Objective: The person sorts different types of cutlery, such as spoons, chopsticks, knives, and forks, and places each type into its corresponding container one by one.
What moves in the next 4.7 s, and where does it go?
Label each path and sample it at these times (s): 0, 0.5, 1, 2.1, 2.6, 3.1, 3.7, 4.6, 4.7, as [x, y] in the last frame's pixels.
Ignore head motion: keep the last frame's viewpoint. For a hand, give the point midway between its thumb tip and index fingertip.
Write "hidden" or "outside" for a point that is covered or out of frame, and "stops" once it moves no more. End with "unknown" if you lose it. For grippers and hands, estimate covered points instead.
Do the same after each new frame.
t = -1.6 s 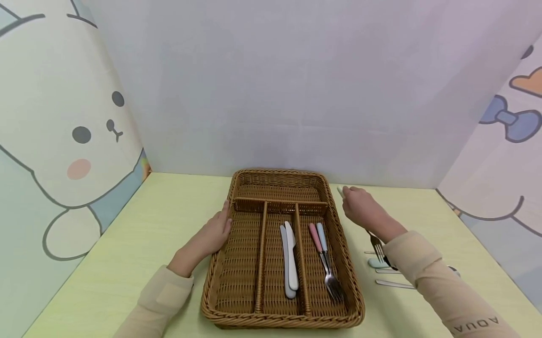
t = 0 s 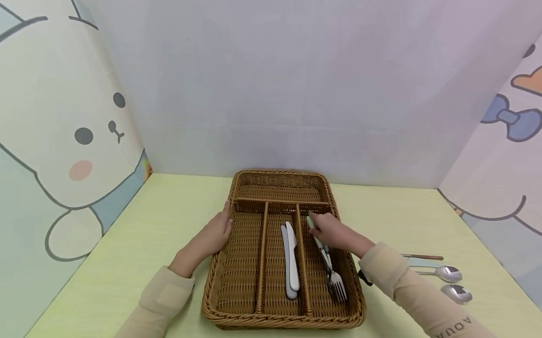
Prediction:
right hand: [309, 224] [304, 233] [304, 237] [335, 224] [367, 232] [388, 251] [396, 257] [394, 254] [394, 252]

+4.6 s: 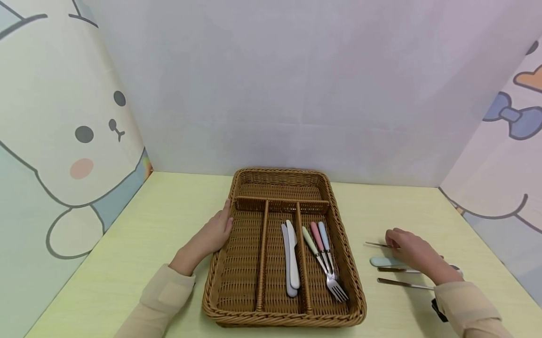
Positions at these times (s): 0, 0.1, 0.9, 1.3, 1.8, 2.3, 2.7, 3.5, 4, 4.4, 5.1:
brown-handled metal chopstick: [404, 250] [404, 249] [392, 230] [376, 215] [349, 201] [327, 194] [309, 190] [294, 194] [293, 199] hidden hidden
right hand: [395, 252] [394, 250] [384, 230] [363, 213] [337, 201] [318, 195] [303, 193] [288, 201] [287, 204] [287, 203] [289, 198]

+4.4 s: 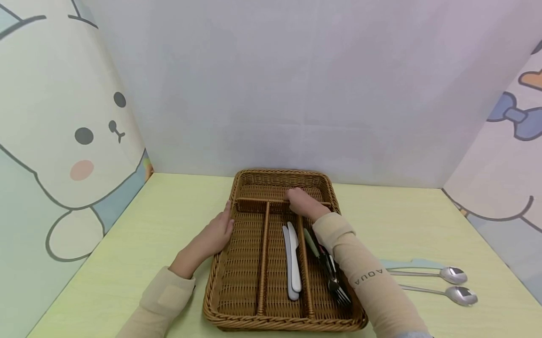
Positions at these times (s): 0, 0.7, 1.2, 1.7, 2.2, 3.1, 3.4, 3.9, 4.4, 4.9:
mint green knife: [411, 264] [411, 264] [411, 264] [411, 264] [411, 264] [411, 264] [409, 265] [410, 265] [409, 263] [405, 252]
right hand: [288, 204] [290, 200] [301, 196] [328, 201] [357, 219] [385, 264] [387, 267] [386, 270] [382, 267] [380, 256]

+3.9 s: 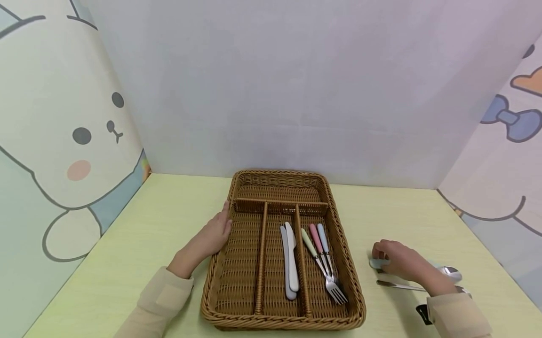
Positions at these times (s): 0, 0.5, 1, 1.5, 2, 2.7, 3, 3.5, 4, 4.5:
mint green knife: [406, 264] [404, 262] [401, 251] [391, 239] [366, 229] [318, 228] [298, 234] [291, 254] [293, 258] [293, 260]
right hand: [383, 269] [378, 266] [377, 256] [369, 247] [348, 243] [307, 258] [293, 270] [291, 302] [290, 302] [296, 274]

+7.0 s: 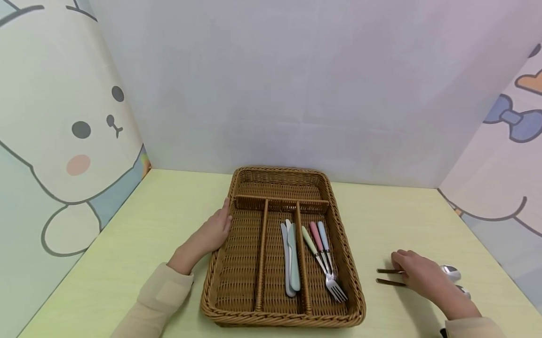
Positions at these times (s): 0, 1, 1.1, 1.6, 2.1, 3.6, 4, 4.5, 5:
long steel spoon: [419, 272] [419, 271] [419, 270] [416, 267] [413, 262] [359, 225] [328, 223] [284, 230] [255, 247]
right hand: [406, 279] [405, 275] [405, 274] [404, 271] [399, 267] [348, 239] [317, 241] [281, 251] [254, 271]

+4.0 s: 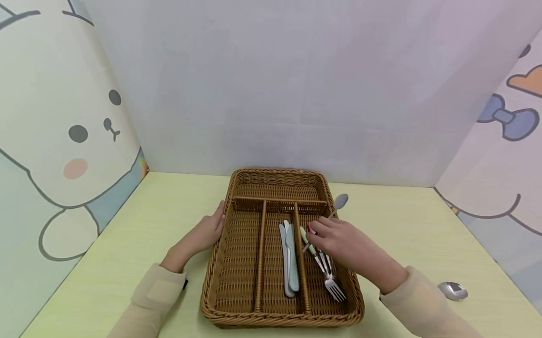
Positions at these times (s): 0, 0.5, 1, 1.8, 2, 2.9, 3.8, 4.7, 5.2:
long steel spoon: [325, 223] [282, 230] [253, 248] [245, 259] [245, 260] [250, 262] stops
right hand: [315, 241] [279, 251] [253, 273] [244, 278] [243, 280] [249, 282] [284, 244] [351, 247] [379, 273]

